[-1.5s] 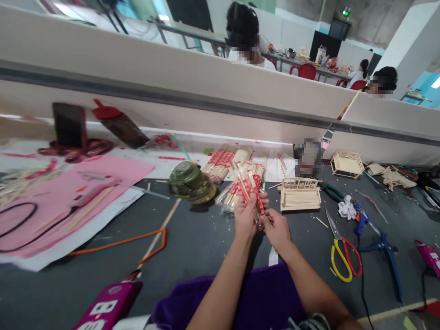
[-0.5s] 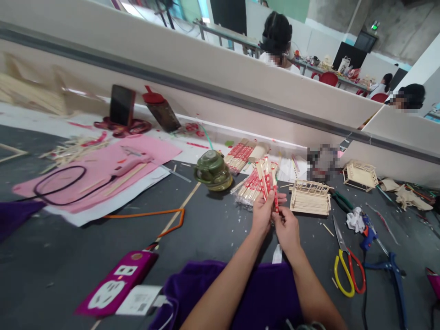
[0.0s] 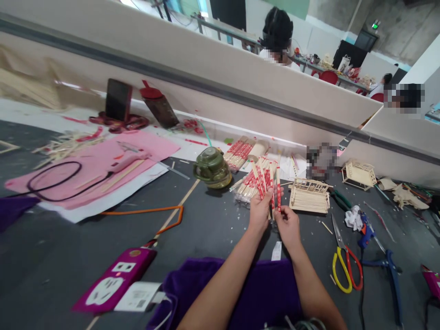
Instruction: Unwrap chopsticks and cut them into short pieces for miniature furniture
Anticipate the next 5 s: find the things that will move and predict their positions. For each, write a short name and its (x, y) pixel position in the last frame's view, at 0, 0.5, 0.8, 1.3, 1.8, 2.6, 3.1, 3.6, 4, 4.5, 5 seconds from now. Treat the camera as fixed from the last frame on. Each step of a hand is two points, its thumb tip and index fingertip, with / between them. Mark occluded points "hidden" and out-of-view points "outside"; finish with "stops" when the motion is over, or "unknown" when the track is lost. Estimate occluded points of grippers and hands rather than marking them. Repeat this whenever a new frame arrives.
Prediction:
bundle of wooden chopsticks: (269, 188) (270, 187) (274, 188) (284, 192) (294, 198) (294, 193) (289, 191) (292, 197) (290, 200) (291, 198) (293, 196)
left hand: (275, 189)/(276, 187) (277, 190)/(278, 191) (280, 192)/(281, 194) (287, 197)/(288, 202) (292, 203)/(291, 207) (290, 200)/(288, 205) (289, 198)/(286, 201) (287, 203)/(282, 210) (285, 208)/(288, 205) (287, 215)/(285, 213) (286, 215)/(285, 213)
right hand: (276, 211)/(273, 214) (275, 208)/(273, 213) (278, 204)/(275, 208) (298, 192)/(296, 187) (307, 186)/(299, 189) (304, 186)/(295, 183) (298, 185)/(292, 182) (313, 174)/(307, 177) (308, 173)/(303, 176) (314, 172)/(308, 174) (312, 176)/(317, 167)

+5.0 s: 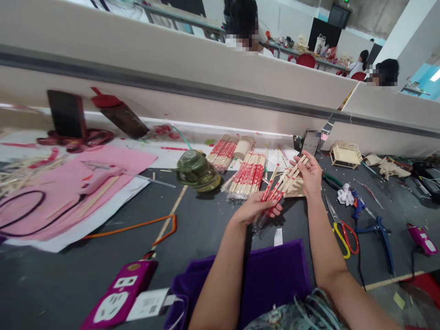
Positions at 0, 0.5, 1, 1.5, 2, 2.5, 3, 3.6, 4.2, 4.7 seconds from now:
bundle of wooden chopsticks: (283, 184) (284, 185) (283, 186) (282, 187) (284, 188) (286, 188) (287, 192) (286, 195) (288, 191) (284, 194)
left hand: (279, 202)/(278, 202) (279, 203)/(278, 203) (280, 202)/(279, 202) (282, 203)/(280, 202) (282, 203)/(281, 201) (284, 199)/(284, 200) (286, 193)/(287, 192) (283, 189)/(280, 195) stops
right hand: (298, 161)/(303, 153) (297, 163)/(303, 152) (294, 163)/(295, 162) (291, 165)/(293, 165) (295, 165)/(294, 166) (296, 168)/(294, 168) (287, 170)/(287, 171) (281, 176)/(280, 177) (289, 172)/(286, 174) (284, 176)/(281, 177)

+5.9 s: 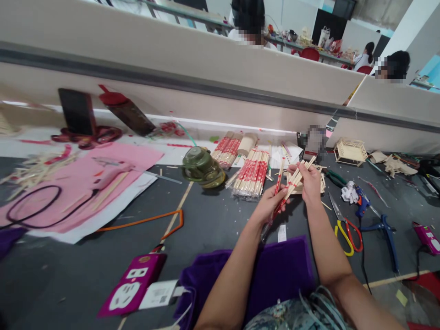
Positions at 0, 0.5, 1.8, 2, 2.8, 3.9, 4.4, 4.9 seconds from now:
bundle of wooden chopsticks: (295, 182) (298, 177) (303, 174) (309, 174) (320, 190) (310, 188) (301, 196) (274, 206)
red and clear plastic chopstick wrappers: (278, 188) (275, 188) (271, 188) (269, 190) (270, 189) (277, 188) hidden hidden
left hand: (290, 189)/(286, 192) (289, 186)/(284, 190) (285, 192)/(282, 193) (281, 193)/(278, 195) (280, 185)/(282, 191) (278, 184)/(278, 183) unknown
right hand: (299, 163)/(298, 165) (294, 164)/(296, 166) (307, 157)/(304, 163) (321, 155)/(318, 161) (320, 167)/(315, 170) (308, 167)/(304, 173) (291, 190)/(283, 188) (273, 212)/(258, 209)

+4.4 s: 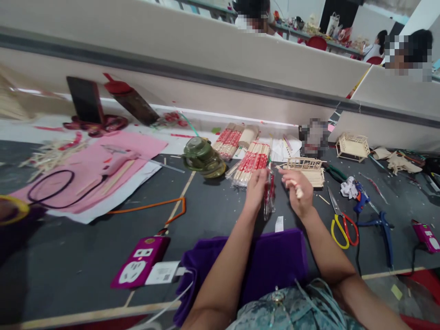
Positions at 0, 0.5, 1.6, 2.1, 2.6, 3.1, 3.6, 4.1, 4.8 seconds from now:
bundle of wooden chopsticks: (296, 189) (270, 198) (302, 189) (300, 190) (307, 188) (310, 194) (312, 194) (308, 196) (301, 195)
right hand: (287, 182)/(280, 180) (270, 204)/(255, 200) (296, 190)/(292, 198) (296, 190)/(294, 197) (309, 172)/(302, 177) (314, 169)/(312, 174) (320, 172)/(319, 175) (308, 190)/(299, 196) (299, 197)/(293, 204)

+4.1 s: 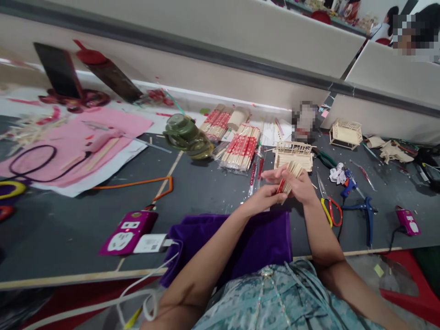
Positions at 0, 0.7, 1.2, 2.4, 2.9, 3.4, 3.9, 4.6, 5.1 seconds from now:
left hand: (287, 197)/(288, 196) (287, 189)/(284, 186) (290, 189)/(288, 186) (277, 191)/(288, 194) (279, 193)/(289, 197) (289, 188)/(287, 186) (288, 190)/(288, 184) (290, 190)/(287, 190) (290, 189)/(288, 187)
right hand: (285, 171)/(278, 177) (279, 179)/(275, 186) (279, 174)/(276, 180) (294, 161)/(294, 160) (294, 160)/(294, 161) (281, 173)/(275, 175) (281, 178)/(275, 182) (283, 176)/(274, 179) (285, 174)/(278, 181)

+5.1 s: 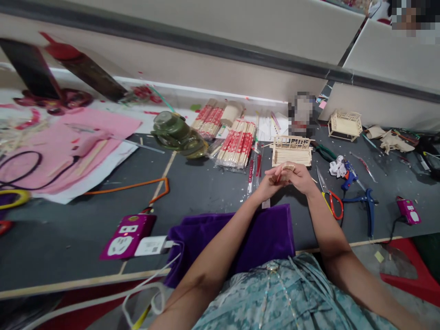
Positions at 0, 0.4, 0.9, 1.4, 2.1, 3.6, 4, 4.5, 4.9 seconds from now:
right hand: (283, 170)/(276, 177) (278, 169)/(274, 175) (279, 168)/(275, 173) (280, 167)/(276, 172) (285, 166)/(281, 171) (278, 169)/(275, 175) (272, 178)/(272, 184) (275, 179)/(272, 182) (275, 179)/(266, 177)

